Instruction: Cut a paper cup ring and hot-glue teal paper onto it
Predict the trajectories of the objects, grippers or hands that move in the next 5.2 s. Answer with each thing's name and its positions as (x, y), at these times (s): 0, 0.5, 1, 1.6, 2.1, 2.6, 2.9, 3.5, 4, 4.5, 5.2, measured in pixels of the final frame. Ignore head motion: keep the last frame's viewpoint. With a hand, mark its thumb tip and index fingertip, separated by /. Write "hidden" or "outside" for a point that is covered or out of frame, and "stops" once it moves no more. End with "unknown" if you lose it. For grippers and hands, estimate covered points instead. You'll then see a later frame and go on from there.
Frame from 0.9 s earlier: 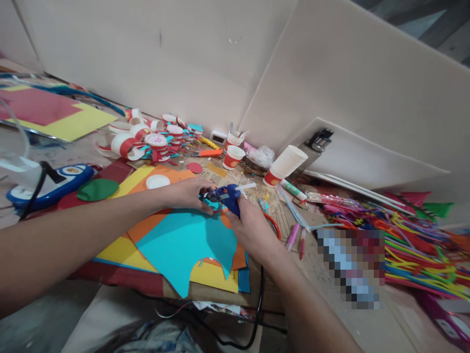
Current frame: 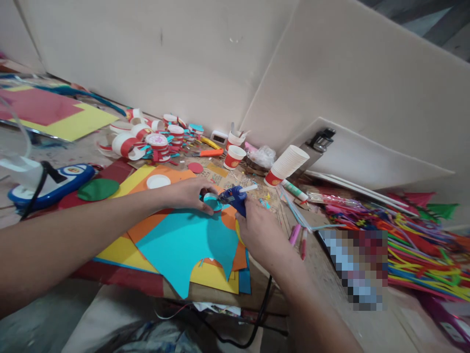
right hand: (241, 212)/(238, 201) (230, 209)/(230, 199) (239, 210)/(239, 205) (237, 210)/(235, 204) (238, 212)/(237, 203) (241, 212)/(238, 201) (241, 211)/(239, 202) (238, 212)/(236, 202) (232, 212)/(231, 205) (238, 212)/(236, 203) (237, 212)/(235, 204)

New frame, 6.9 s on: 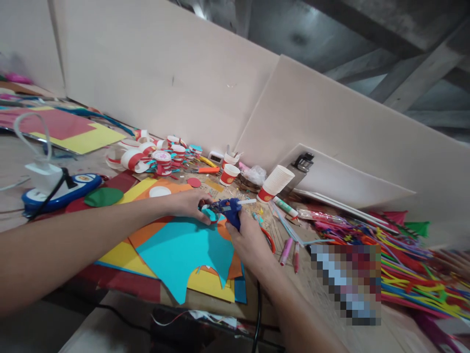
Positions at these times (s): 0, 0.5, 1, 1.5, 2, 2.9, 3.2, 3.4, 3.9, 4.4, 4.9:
blue hot glue gun: (230, 210) (232, 210) (229, 210) (236, 208) (236, 208) (237, 208) (245, 205) (248, 205) stops
right hand: (229, 221)/(228, 213) (232, 221)/(231, 214) (227, 221)/(225, 213) (234, 219)/(232, 216) (233, 220)/(231, 213) (237, 221)/(234, 217) (245, 219)/(244, 216) (243, 218)/(247, 216) (237, 213)/(238, 210) (240, 212)/(241, 210) (239, 212)/(241, 212)

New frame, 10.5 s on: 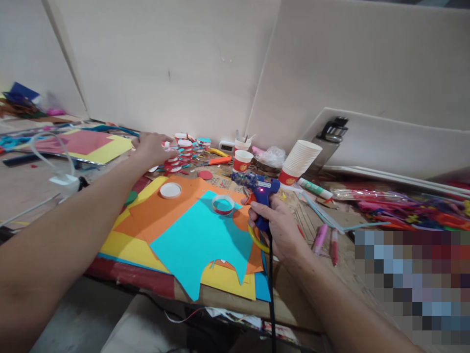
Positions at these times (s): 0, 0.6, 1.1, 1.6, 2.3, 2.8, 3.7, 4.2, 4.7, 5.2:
blue hot glue gun: (261, 190) (263, 190) (263, 188) (263, 189) (261, 192) (267, 193) (289, 184) (282, 186) (296, 180) (293, 183)
paper cup ring: (223, 205) (223, 205) (221, 205) (221, 206) (218, 206) (214, 198) (212, 166) (206, 173) (206, 139) (218, 202)
teal paper sheet with cutouts: (201, 240) (201, 240) (200, 241) (200, 241) (201, 245) (207, 235) (228, 186) (224, 189) (230, 148) (239, 203)
right hand: (250, 203)/(252, 200) (251, 200)/(255, 199) (251, 200)/(255, 197) (251, 201)/(253, 197) (251, 203)/(255, 200) (253, 202)/(258, 197) (273, 190)/(278, 186) (269, 193)/(271, 190) (282, 187)/(284, 184) (279, 189)/(281, 189)

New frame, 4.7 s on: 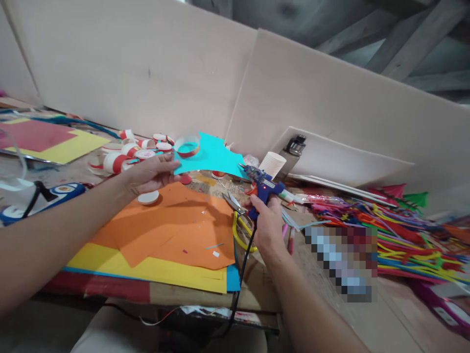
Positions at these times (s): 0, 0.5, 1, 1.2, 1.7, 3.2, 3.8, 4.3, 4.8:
blue hot glue gun: (263, 188) (261, 190) (248, 189) (243, 191) (240, 192) (215, 209) stops
paper cup ring: (187, 147) (197, 206) (194, 210) stops
teal paper sheet with cutouts: (209, 157) (216, 207) (211, 210) stops
left hand: (184, 163)/(185, 164) (189, 224)/(171, 230) (191, 203)/(200, 195) (188, 206)/(201, 191) (191, 213)/(202, 197) stops
right hand: (252, 194)/(254, 191) (249, 195)/(251, 195) (239, 200)/(239, 197) (234, 201)/(233, 199) (231, 203)/(230, 203) (213, 222)/(212, 214) (213, 218)/(213, 206) (211, 219)/(210, 207) (211, 221)/(210, 210)

